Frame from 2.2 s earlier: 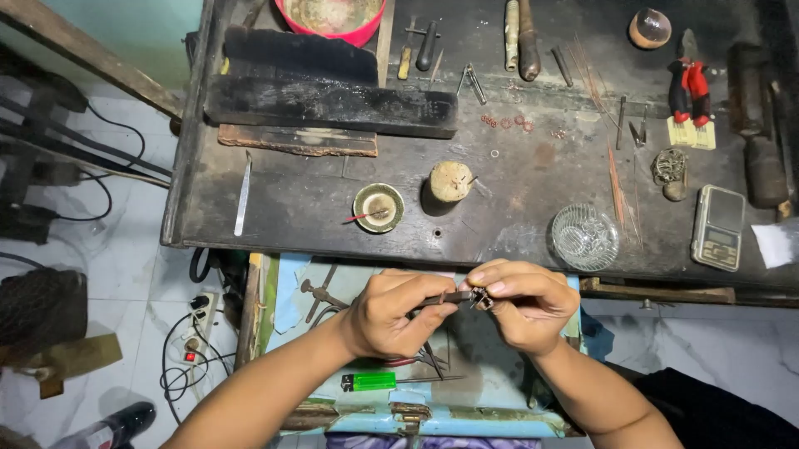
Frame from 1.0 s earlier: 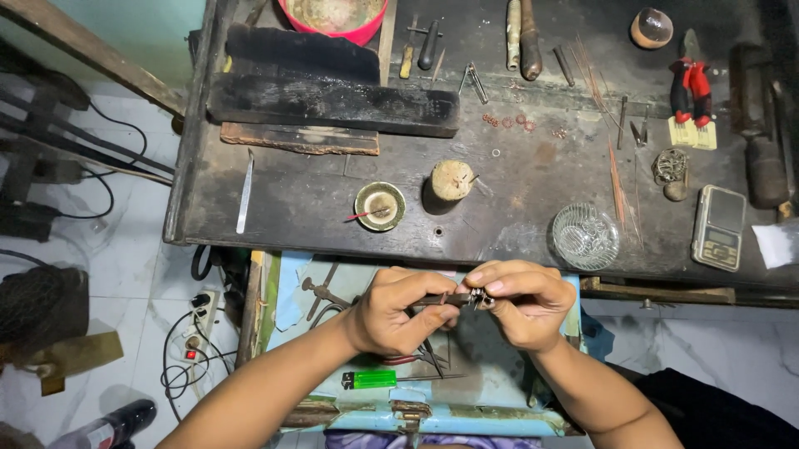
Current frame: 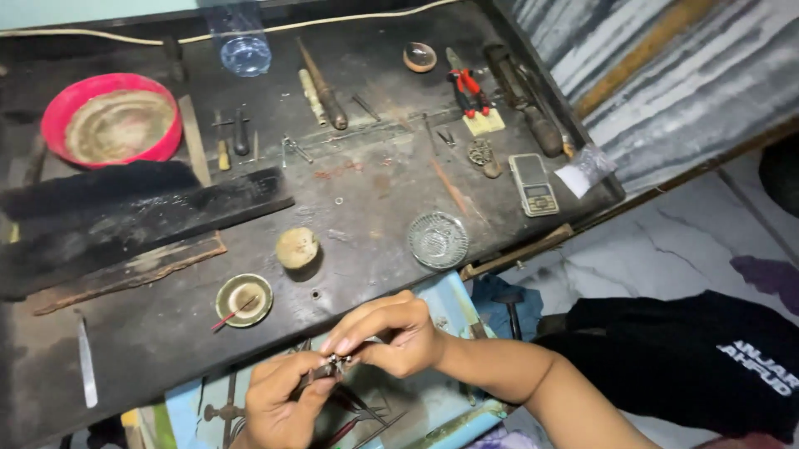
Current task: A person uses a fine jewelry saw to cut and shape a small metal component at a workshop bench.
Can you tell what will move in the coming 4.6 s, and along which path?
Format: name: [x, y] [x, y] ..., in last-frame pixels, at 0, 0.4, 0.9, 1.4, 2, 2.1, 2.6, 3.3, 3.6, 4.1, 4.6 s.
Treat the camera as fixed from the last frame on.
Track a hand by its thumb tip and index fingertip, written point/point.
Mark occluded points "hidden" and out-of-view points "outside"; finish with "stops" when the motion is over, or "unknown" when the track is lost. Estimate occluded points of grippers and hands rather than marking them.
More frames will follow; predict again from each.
small dark metal pliers: [312, 375] [311, 372] [312, 371] [313, 371] [312, 366] [310, 366] [304, 358] [308, 346] [307, 347] [321, 342] [334, 341]
small copper-colored jewelry piece: [337, 363] [337, 360] [338, 359] [339, 358] [335, 354] [334, 353] [327, 344] [342, 318] [342, 320] [336, 301] [332, 305]
left hand: [328, 380]/[329, 367] [331, 372]/[337, 374] [331, 375]/[339, 371] [331, 373]/[337, 354] [330, 370]/[337, 370] [329, 369]/[336, 369] [324, 360]/[328, 346] [328, 345]/[337, 348] [322, 346]/[332, 348] [328, 354]/[343, 344] [338, 359]/[357, 348]
right hand: [344, 354]/[341, 348] [349, 356]/[342, 344] [351, 357]/[341, 344] [352, 357]/[343, 344] [348, 354]/[340, 341] [348, 353]/[339, 340] [338, 357]/[331, 329] [344, 331]/[346, 308] [347, 331]/[353, 311] [359, 304]/[338, 286] [346, 307]/[346, 300]

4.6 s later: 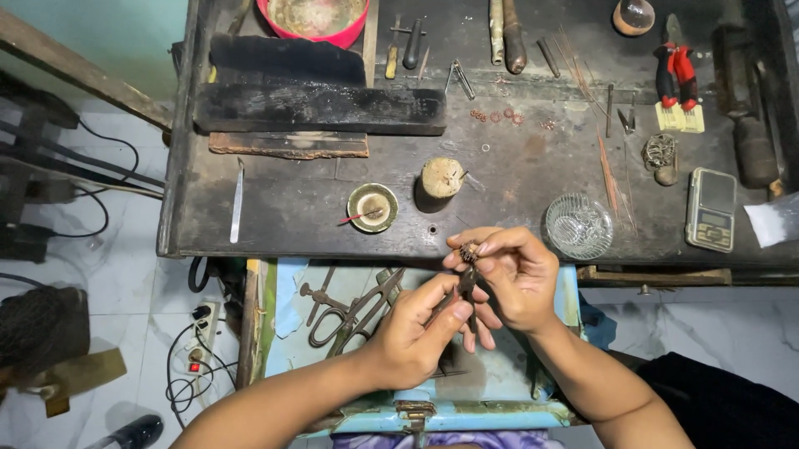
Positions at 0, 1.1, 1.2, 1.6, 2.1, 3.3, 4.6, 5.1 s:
small dark metal pliers: [464, 287] [457, 283] [463, 288] [458, 282] [459, 289] [451, 296] stops
small copper-colored jewelry piece: [469, 252] [460, 253] [464, 252] [463, 248] [478, 256] [472, 276] stops
left hand: [466, 306]/[483, 303] [460, 301]/[471, 305] [464, 307]/[478, 307] [459, 300]/[475, 298] [462, 305]/[484, 294] [463, 297]/[456, 319] stops
right hand: [483, 259]/[484, 253] [478, 261]/[476, 258] [480, 258]/[483, 253] [479, 257]/[488, 245] [492, 264]/[493, 252] [483, 278]/[480, 273] [485, 279]/[484, 269] [482, 280]/[483, 267]

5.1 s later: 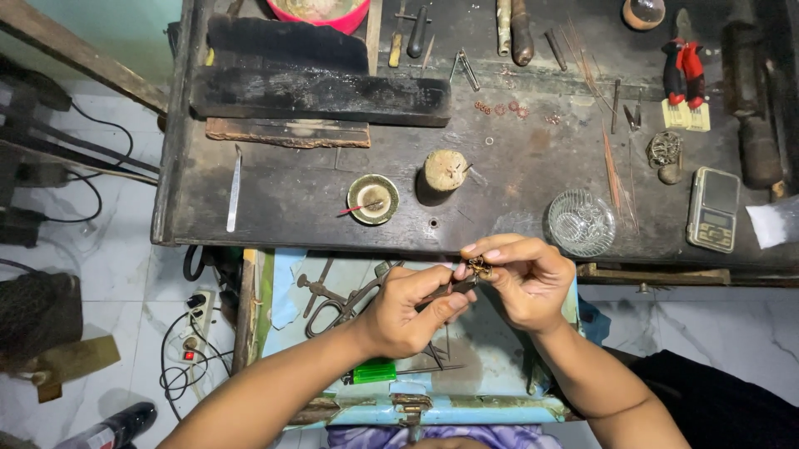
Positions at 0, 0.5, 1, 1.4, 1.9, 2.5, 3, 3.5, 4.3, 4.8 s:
small dark metal pliers: [454, 287] [455, 273] [453, 270] [459, 276] [458, 276] [452, 273] [451, 275] [460, 280] [448, 267] [452, 265]
small copper-colored jewelry piece: [478, 266] [484, 241] [478, 238] [484, 238] [480, 238] [456, 248] [454, 250] [465, 246] [468, 229] [472, 233]
left hand: [468, 288]/[456, 311] [459, 284]/[478, 286] [455, 284]/[471, 284] [461, 294]/[476, 287] [461, 295]/[477, 291] [454, 289]/[471, 294] [453, 288]/[464, 302] [461, 298]/[475, 298] [451, 282]/[468, 280] [453, 283]/[471, 274]
right hand: [485, 274]/[486, 261] [482, 253]/[500, 235] [481, 251]/[500, 231] [495, 245]/[502, 228] [491, 247]/[502, 237] [469, 255]/[473, 253] [468, 261]/[471, 255] [475, 250]/[482, 245] [480, 239]/[481, 220] [478, 245]/[494, 221]

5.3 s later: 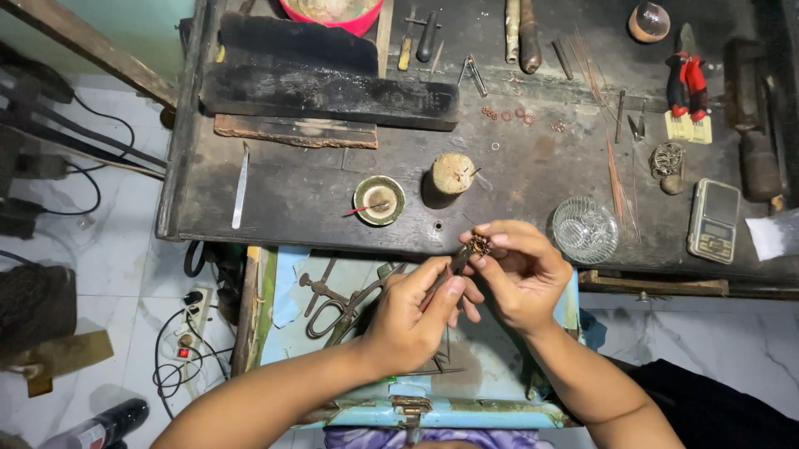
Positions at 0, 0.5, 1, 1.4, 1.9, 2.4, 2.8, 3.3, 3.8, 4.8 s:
small dark metal pliers: [454, 267] [454, 262] [453, 268] [453, 269] [454, 277] [456, 278] [455, 282] [455, 289] [454, 294] [451, 297]
small copper-colored jewelry piece: [479, 244] [477, 252] [481, 263] [483, 264] [486, 274] [488, 274] [488, 277] [487, 283] [484, 290] [486, 290]
left hand: [460, 281]/[473, 287] [452, 272]/[466, 263] [452, 271]/[465, 267] [453, 273]/[467, 268] [456, 285]/[469, 287] [457, 284]/[467, 290] [462, 291]/[467, 306] [464, 293]/[463, 314] [465, 300]/[454, 320] [469, 306]/[465, 321]
right hand: [477, 255]/[495, 245] [468, 266]/[485, 252] [476, 273]/[490, 259] [485, 272]/[494, 260] [493, 279]/[497, 268] [493, 280]/[497, 267] [493, 284]/[500, 272] [490, 289]/[498, 277] [489, 295]/[497, 286] [492, 293]/[497, 286]

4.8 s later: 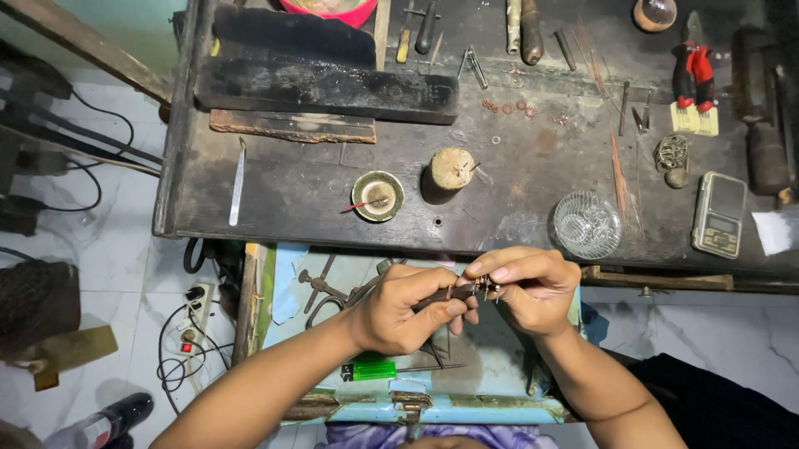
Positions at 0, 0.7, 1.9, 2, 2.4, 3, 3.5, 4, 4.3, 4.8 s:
small dark metal pliers: [451, 294] [456, 280] [457, 275] [457, 275] [454, 276] [465, 282] stops
small copper-colored jewelry piece: [487, 287] [497, 249] [460, 249] [462, 249] [459, 252] [471, 255] stops
left hand: [469, 303]/[465, 319] [475, 290]/[475, 308] [459, 293]/[474, 298] [461, 295]/[476, 298] [459, 293]/[467, 308] [468, 302]/[483, 302] [467, 303]/[483, 303] [467, 300]/[474, 312] [467, 300]/[476, 307] [469, 304]/[482, 303]
right hand: [492, 290]/[498, 282] [512, 260]/[502, 238] [473, 263]/[474, 255] [477, 256]/[477, 256] [473, 263]/[474, 259] [483, 253]/[490, 251] [481, 263]/[488, 258] stops

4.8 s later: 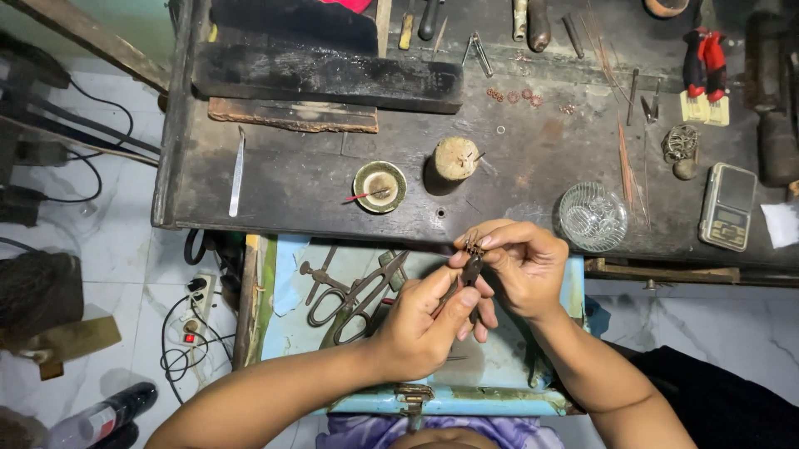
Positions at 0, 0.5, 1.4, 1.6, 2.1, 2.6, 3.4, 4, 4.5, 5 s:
small dark metal pliers: [468, 274] [467, 273] [475, 281] [466, 274] [462, 264] [439, 247] [451, 263] [456, 269] [459, 272] [462, 277]
small copper-colored jewelry piece: [474, 249] [473, 246] [479, 244] [477, 241] [481, 242] [483, 241] [482, 221] [481, 236] [487, 237] [486, 245]
left hand: [472, 295]/[485, 295] [471, 291]/[479, 303] [478, 300]/[490, 304] [472, 293]/[483, 291] [468, 282]/[479, 280] [443, 257]/[462, 258] [474, 284]/[456, 213] [482, 292]/[464, 215] [482, 295]/[465, 217] [484, 302]/[467, 223]
right hand: [488, 251]/[487, 247] [487, 254]/[483, 251] [490, 246]/[500, 218] [487, 248]/[497, 216] [491, 247]/[502, 225] [489, 244]/[512, 228] [488, 233]/[513, 217] [488, 244]/[516, 231] [485, 242]/[500, 240] [501, 247]/[502, 255]

